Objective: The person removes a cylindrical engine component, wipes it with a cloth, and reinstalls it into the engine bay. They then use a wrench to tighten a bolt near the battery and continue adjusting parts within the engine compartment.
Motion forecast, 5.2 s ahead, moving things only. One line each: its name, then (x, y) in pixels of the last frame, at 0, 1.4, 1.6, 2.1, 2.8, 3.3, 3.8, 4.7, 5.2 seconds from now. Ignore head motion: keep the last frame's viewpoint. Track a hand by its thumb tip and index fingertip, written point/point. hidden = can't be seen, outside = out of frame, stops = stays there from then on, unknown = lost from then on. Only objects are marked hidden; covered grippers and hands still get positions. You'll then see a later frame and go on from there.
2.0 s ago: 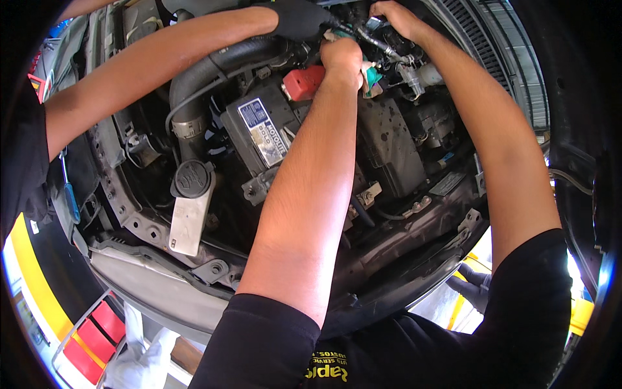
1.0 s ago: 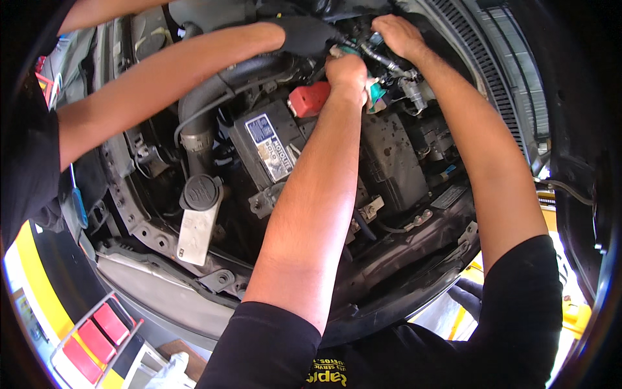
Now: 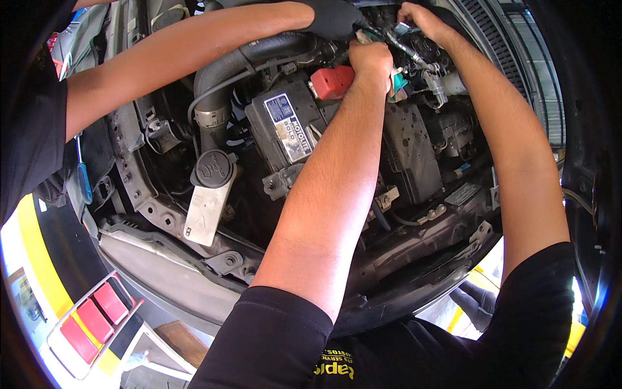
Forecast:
green and beige cloth: (395, 78) (382, 73) (379, 71) (381, 74) (384, 75) (379, 72) (385, 76) stops
left hand: (373, 43)/(358, 35) (366, 34)/(366, 30) (369, 36)/(368, 28) (360, 40)/(362, 35) (366, 44)/(366, 42) (363, 43)/(364, 43) (370, 44)/(372, 44) (368, 44)/(368, 45) (359, 39)/(365, 40)

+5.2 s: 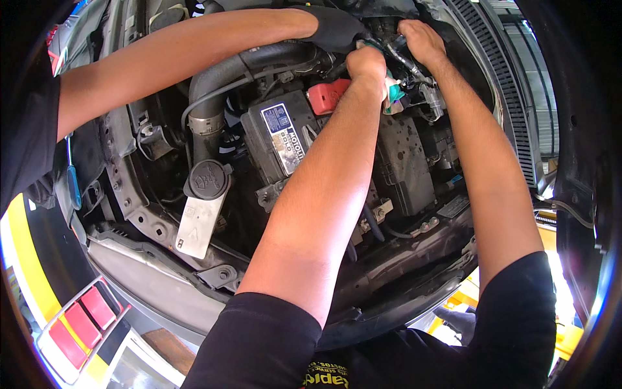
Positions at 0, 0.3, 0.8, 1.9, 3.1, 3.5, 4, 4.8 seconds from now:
green and beige cloth: (391, 89) (399, 91) (393, 90) (401, 96) (398, 90) (433, 131) (319, 194) (275, 194)
left hand: (369, 49)/(375, 51) (378, 51)/(386, 53) (379, 52)/(380, 53) (371, 46)/(381, 56) (377, 62)/(365, 56) (422, 116)/(406, 101) (307, 199)/(316, 155) (248, 212)/(276, 148)
right hand: (397, 26)/(396, 28) (404, 36)/(401, 35) (402, 32)/(404, 34) (412, 33)/(413, 36) (399, 29)/(392, 33) (401, 27)/(397, 30) stops

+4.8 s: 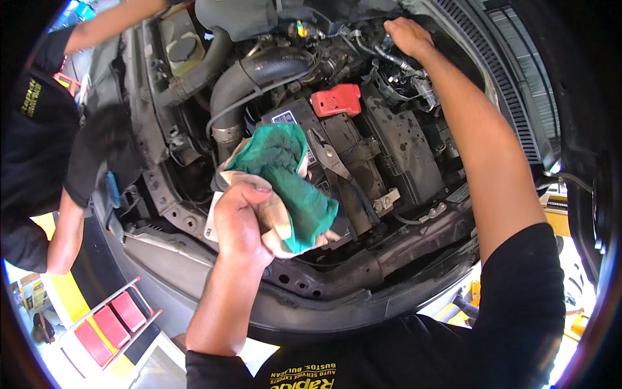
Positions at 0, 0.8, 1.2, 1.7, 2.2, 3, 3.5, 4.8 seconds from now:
green and beige cloth: (282, 185) (441, 129) (406, 165) (399, 141) (412, 154) stops
blue-handled pliers: (342, 172) (342, 172) (342, 172) (333, 170) (410, 22) (313, 16) (311, 21) (306, 24)
left hand: (256, 196)/(278, 147) (336, 44)/(325, 47) (345, 34)/(328, 40) (346, 197)/(357, 188) (394, 38)/(412, 32) (335, 21)/(337, 14) outside/(316, 26) (326, 12)/(307, 31)
right hand: (381, 26)/(386, 28) (424, 118)/(425, 95) (397, 178)/(396, 153) (393, 171)/(406, 116) (429, 28)/(421, 20) (377, 3)/outside (319, 31)/outside (321, 8)/(302, 14)

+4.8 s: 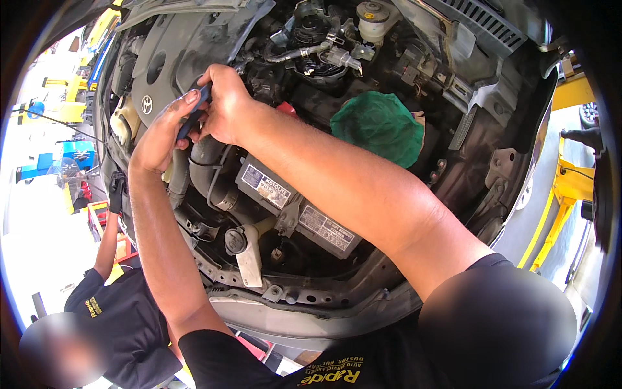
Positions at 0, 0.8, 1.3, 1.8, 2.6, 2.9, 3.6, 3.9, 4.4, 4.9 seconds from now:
blue-handled pliers: (197, 105) (212, 126) (226, 120) (249, 129) (279, 90) (290, 110) (289, 100) (311, 113) (306, 95) (284, 101)
left hand: (194, 90)/(206, 105) (213, 114)/(214, 118) (181, 112)/(179, 123) (181, 129)/(194, 134) (258, 60)/(260, 66) (260, 63)/(268, 62) (272, 55)/(280, 58) (284, 55)/(290, 56) (270, 51)/(275, 42) (296, 44)/(299, 40)
right hand: (198, 79)/(193, 93) (213, 92)/(207, 100) (223, 91)/(226, 97) (236, 108)/(246, 110) (264, 80)/(267, 88) (276, 106)/(283, 103) (283, 91)/(290, 96) (309, 113)/(312, 109) (307, 81)/(298, 98) (289, 67)/(273, 96)

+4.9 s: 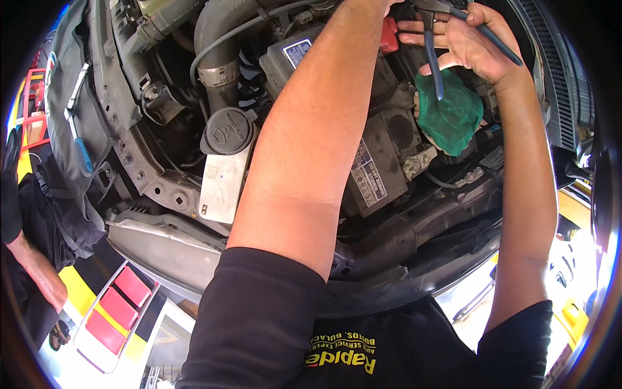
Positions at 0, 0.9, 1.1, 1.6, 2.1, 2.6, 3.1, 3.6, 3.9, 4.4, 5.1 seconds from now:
blue-handled pliers: (445, 26) (434, 36) (423, 37) (415, 46) (417, 38) (422, 40) (426, 46) (423, 40) (416, 39) (424, 41) (430, 39)
left hand: outside outside outside (417, 2)/(406, 4) (398, 1)/(398, 1) (400, 4)/(398, 2) (403, 4)/(400, 1) outside outside (405, 0)/(407, 1) (405, 0)/outside
right hand: (479, 19)/(407, 8) (442, 32)/(415, 22) (421, 36)/(409, 25) (401, 40)/(400, 28) (425, 41)/(411, 34) (436, 62)/(402, 27) (430, 59)/(409, 29) (421, 46)/(412, 29) (412, 48)/(401, 23) (428, 55)/(415, 24) (430, 53)/(414, 25)

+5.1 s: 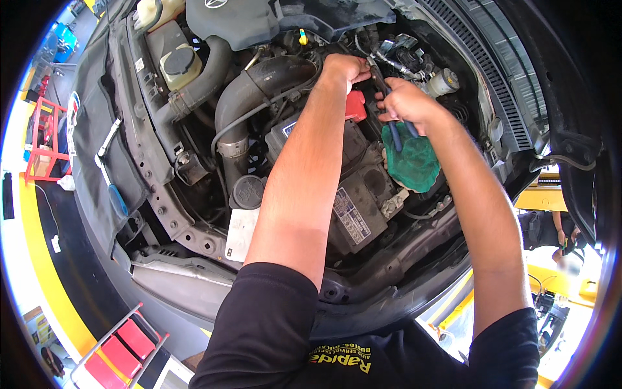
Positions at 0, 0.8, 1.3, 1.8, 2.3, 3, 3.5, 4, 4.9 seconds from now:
left hand: (367, 66)/(367, 62) (359, 63)/(362, 56) (360, 59)/(365, 50) (360, 56)/(368, 51) (364, 57)/(368, 53) (369, 58)/(370, 52) (366, 58)/(368, 53) (365, 58)/(366, 56) (367, 64)/(368, 57)
right hand: (389, 111)/(376, 88) (389, 109)/(371, 83) (404, 107)/(379, 82) (410, 106)/(381, 80) (407, 109)/(379, 83) (395, 107)/(372, 92) (392, 107)/(377, 92) (384, 112)/(375, 97) (379, 109)/(374, 96)

